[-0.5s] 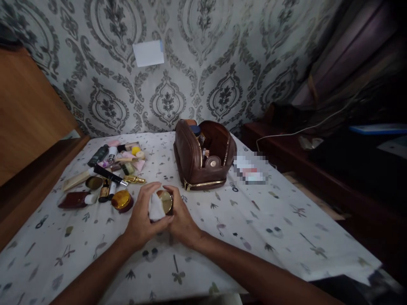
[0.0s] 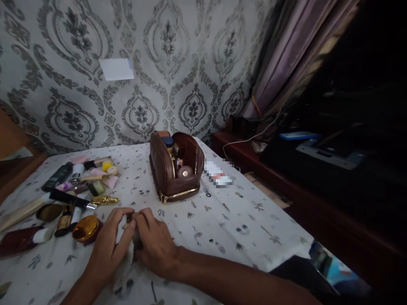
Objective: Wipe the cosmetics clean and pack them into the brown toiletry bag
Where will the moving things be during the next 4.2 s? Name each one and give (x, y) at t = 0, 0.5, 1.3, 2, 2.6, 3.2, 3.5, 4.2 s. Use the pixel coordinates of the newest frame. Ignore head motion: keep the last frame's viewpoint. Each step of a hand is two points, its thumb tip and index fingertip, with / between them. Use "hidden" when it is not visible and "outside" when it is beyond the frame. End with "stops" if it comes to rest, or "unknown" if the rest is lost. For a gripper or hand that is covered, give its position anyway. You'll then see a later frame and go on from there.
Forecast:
frosted jar with gold lid: (135, 232) (131, 230) (131, 216) (134, 214) (129, 227) (133, 219) (133, 221) (133, 217)
white wipe: (127, 257) (123, 243) (116, 223) (121, 223) (106, 215) (115, 216) (116, 215) (123, 218)
right hand: (138, 248)/(130, 220) (123, 254)/(123, 216) (136, 205)/(126, 218) (138, 202)/(125, 211) (135, 208)/(127, 216) (138, 202)/(130, 208) (136, 204)/(127, 209) (136, 208)/(133, 209)

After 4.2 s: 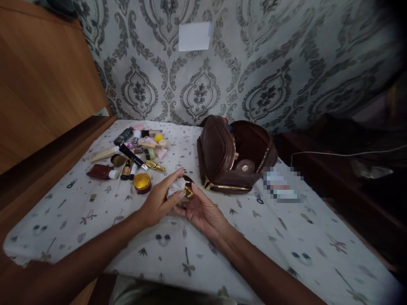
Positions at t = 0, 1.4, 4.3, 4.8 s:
frosted jar with gold lid: (184, 190) (175, 201) (236, 147) (233, 145)
white wipe: (177, 187) (162, 184) hidden hidden
left hand: (183, 191)/(184, 169) (173, 175)/(173, 184) unknown
right hand: (191, 184)/(185, 182) (166, 217)/(176, 183) (236, 159)/(238, 144) (237, 161)/(230, 150)

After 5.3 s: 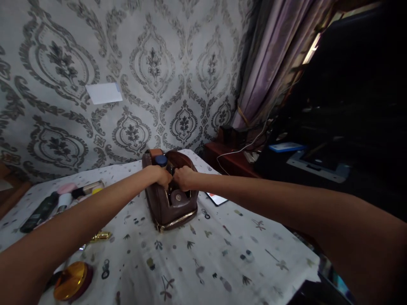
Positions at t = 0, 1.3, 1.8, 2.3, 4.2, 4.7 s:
right hand: (180, 186)/(175, 181) (175, 175)/(172, 173) unknown

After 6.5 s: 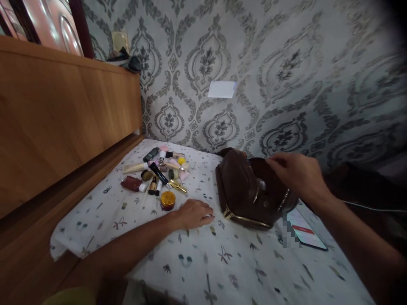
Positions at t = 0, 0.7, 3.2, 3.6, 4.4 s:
white wipe: (208, 216) hidden hidden (175, 190) (175, 192)
red jar with gold lid: (168, 201) hidden (182, 196) stops
left hand: (212, 217)/(208, 218) (186, 194)/(184, 197) unknown
right hand: (264, 161)/(265, 163) (191, 195)/(190, 195) (176, 204)/(182, 190) (179, 199)/(182, 189) (179, 198)/(181, 188)

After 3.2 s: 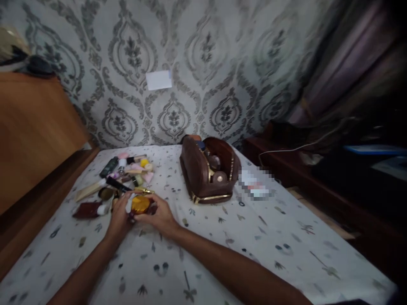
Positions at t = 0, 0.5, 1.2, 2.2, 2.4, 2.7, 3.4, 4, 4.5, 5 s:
right hand: (132, 220)/(139, 200) (137, 212)/(142, 198) (137, 210)/(140, 197) (144, 200)/(141, 196) (142, 203)/(141, 197) (143, 200)/(141, 196) (145, 200)/(141, 197) (144, 200)/(141, 197) (145, 203)/(142, 192) (140, 208)/(140, 195)

